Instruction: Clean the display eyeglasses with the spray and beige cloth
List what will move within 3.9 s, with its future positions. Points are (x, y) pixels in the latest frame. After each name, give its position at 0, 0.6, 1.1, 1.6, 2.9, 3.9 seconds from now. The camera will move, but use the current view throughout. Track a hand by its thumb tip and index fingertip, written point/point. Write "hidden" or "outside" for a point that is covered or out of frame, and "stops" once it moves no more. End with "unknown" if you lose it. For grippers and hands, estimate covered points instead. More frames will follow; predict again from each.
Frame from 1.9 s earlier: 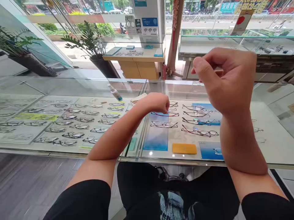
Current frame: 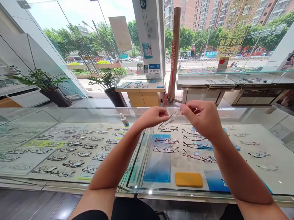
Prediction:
thin-framed eyeglasses: (169, 117) (171, 103) (172, 103) (172, 105) (165, 101) (162, 97)
left hand: (170, 119)/(166, 121) (173, 105)/(168, 107) (174, 105)/(169, 108) (175, 107)/(170, 110) (169, 105)/(163, 107) (165, 96)/(158, 101)
right hand: (180, 105)/(186, 119) (172, 110)/(172, 106) (171, 109)/(173, 112) (174, 107)/(174, 105) (196, 96)/(189, 94) (179, 107)/(174, 101)

